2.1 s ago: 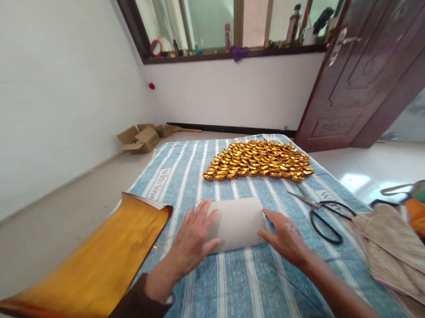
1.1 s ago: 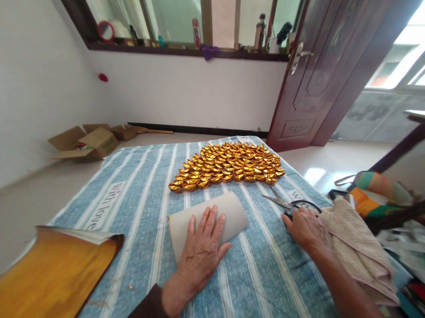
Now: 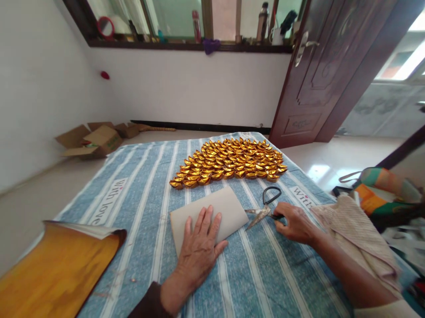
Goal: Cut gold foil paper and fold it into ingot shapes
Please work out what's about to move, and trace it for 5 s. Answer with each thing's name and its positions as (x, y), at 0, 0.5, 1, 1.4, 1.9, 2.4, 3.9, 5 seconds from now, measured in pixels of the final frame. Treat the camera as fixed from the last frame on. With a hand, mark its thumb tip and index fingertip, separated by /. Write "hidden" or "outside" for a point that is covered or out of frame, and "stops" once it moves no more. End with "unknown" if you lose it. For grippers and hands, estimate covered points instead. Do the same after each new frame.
black-handled scissors: (266, 209) (260, 214) (259, 215) (259, 215) (260, 216) (258, 215) (262, 218) (265, 217)
left hand: (219, 239)/(219, 217) (223, 237)/(220, 217) (228, 229)/(227, 212) (227, 233)/(222, 213) (228, 232)/(224, 211) (230, 233)/(234, 216) (236, 228)/(233, 208) (236, 226)/(233, 207)
right hand: (279, 220)/(277, 220) (275, 223)/(273, 226) (267, 223)/(270, 227) (266, 223)/(270, 227) (265, 223)/(270, 227) (264, 223)/(270, 228) (268, 225)/(273, 224) (269, 226)/(274, 223)

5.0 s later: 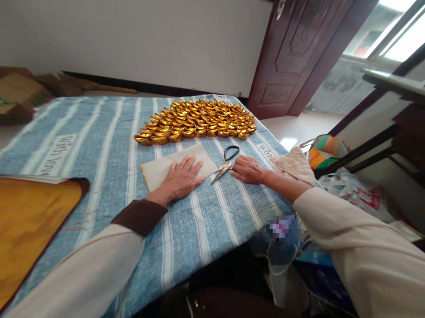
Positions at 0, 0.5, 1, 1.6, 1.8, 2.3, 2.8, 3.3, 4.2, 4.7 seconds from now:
black-handled scissors: (227, 164) (227, 165) (226, 162) (226, 162) (226, 162) (226, 162) (224, 166) (223, 167) (230, 174) (223, 173)
right hand: (231, 173)/(236, 173) (230, 172)/(235, 171) (228, 166)/(231, 167) (230, 165)/(230, 166) (229, 166)/(230, 166) (226, 166)/(229, 167) (227, 169)/(229, 171) (226, 171)/(230, 175) (232, 176)/(237, 182) (226, 177)/(232, 183)

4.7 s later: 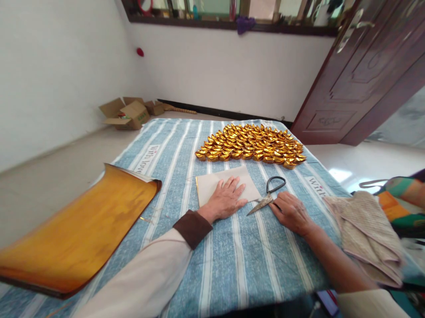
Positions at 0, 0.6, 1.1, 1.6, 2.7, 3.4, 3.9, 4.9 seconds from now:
black-handled scissors: (268, 198) (267, 200) (268, 203) (267, 204) (260, 205) (254, 205) (253, 207) (247, 210)
right hand: (272, 203)/(276, 210) (270, 205)/(275, 212) (272, 209)/(276, 216) (270, 210)/(275, 218) (263, 212)/(267, 218) (256, 211)/(261, 218) (255, 214)/(260, 221) (249, 216)/(255, 224)

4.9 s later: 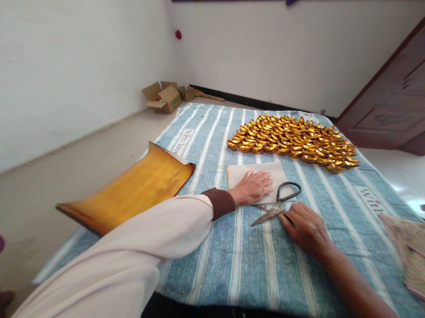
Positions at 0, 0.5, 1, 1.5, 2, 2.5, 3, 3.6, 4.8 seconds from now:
black-handled scissors: (278, 207) (274, 209) (270, 206) (266, 206) (264, 206) (263, 205) (269, 199) (274, 203) (311, 206)
small gold foil sheet with white back: (258, 183) (258, 183) (259, 182) (259, 183) (260, 183) (260, 181) (258, 174) stops
left hand: (271, 190)/(274, 182) (271, 190)/(273, 183) (274, 189)/(274, 182) (277, 189)/(275, 180) (277, 189)/(275, 179) (277, 188)/(276, 179) (272, 181)/(272, 173) (271, 179)/(271, 171) (269, 178)/(271, 173)
right hand: (281, 213)/(286, 223) (278, 213)/(283, 223) (274, 212)/(279, 222) (269, 211)/(274, 221) (268, 211)/(272, 221) (266, 208)/(270, 219) (262, 204)/(265, 209) (264, 203)/(266, 208) (306, 209)/(307, 219)

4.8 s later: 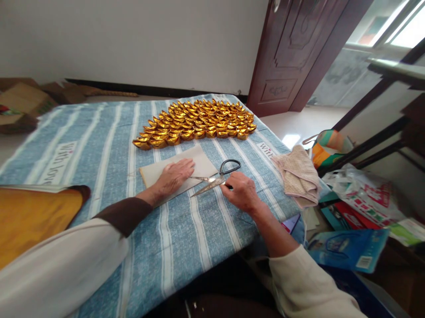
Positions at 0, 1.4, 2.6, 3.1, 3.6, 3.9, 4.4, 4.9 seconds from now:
black-handled scissors: (218, 180) (246, 164) (248, 167) stops
small gold foil sheet with white back: (178, 172) (182, 178) (150, 160) (110, 171) (150, 199) (178, 201) (186, 216) (192, 212)
left hand: (191, 170)/(196, 164) (186, 181)/(187, 174) (143, 173)/(153, 166) (78, 171)/(114, 162) (126, 191)/(141, 187) (158, 189)/(181, 184) (154, 223)/(172, 203) (168, 225)/(183, 222)
right hand: (223, 183)/(227, 190) (241, 166)/(246, 168) (180, 206)/(177, 189) (171, 212)/(171, 197) (182, 187)/(180, 169) (199, 193)/(188, 188) (209, 198)/(199, 202) (212, 205)/(209, 210)

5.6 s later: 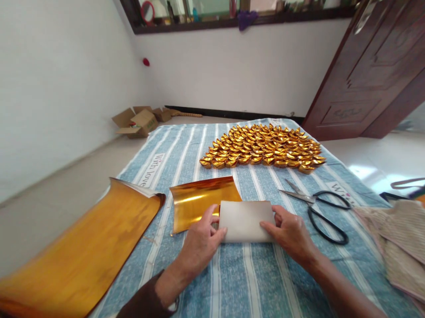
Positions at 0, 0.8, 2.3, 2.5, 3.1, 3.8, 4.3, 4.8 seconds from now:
left hand: (226, 229)/(223, 207) (262, 267)/(254, 232) (260, 270)/(253, 230) (262, 276)/(253, 230) (259, 290)/(256, 236) (236, 295)/(241, 243) (218, 283)/(224, 249) (225, 240)/(226, 242)
right hand: (265, 222)/(265, 215) (262, 222)/(264, 205) (261, 223)/(264, 225) (258, 228)/(256, 226) (262, 237)/(260, 222) (273, 237)/(266, 222) (274, 237)/(267, 222) (292, 219)/(287, 212)

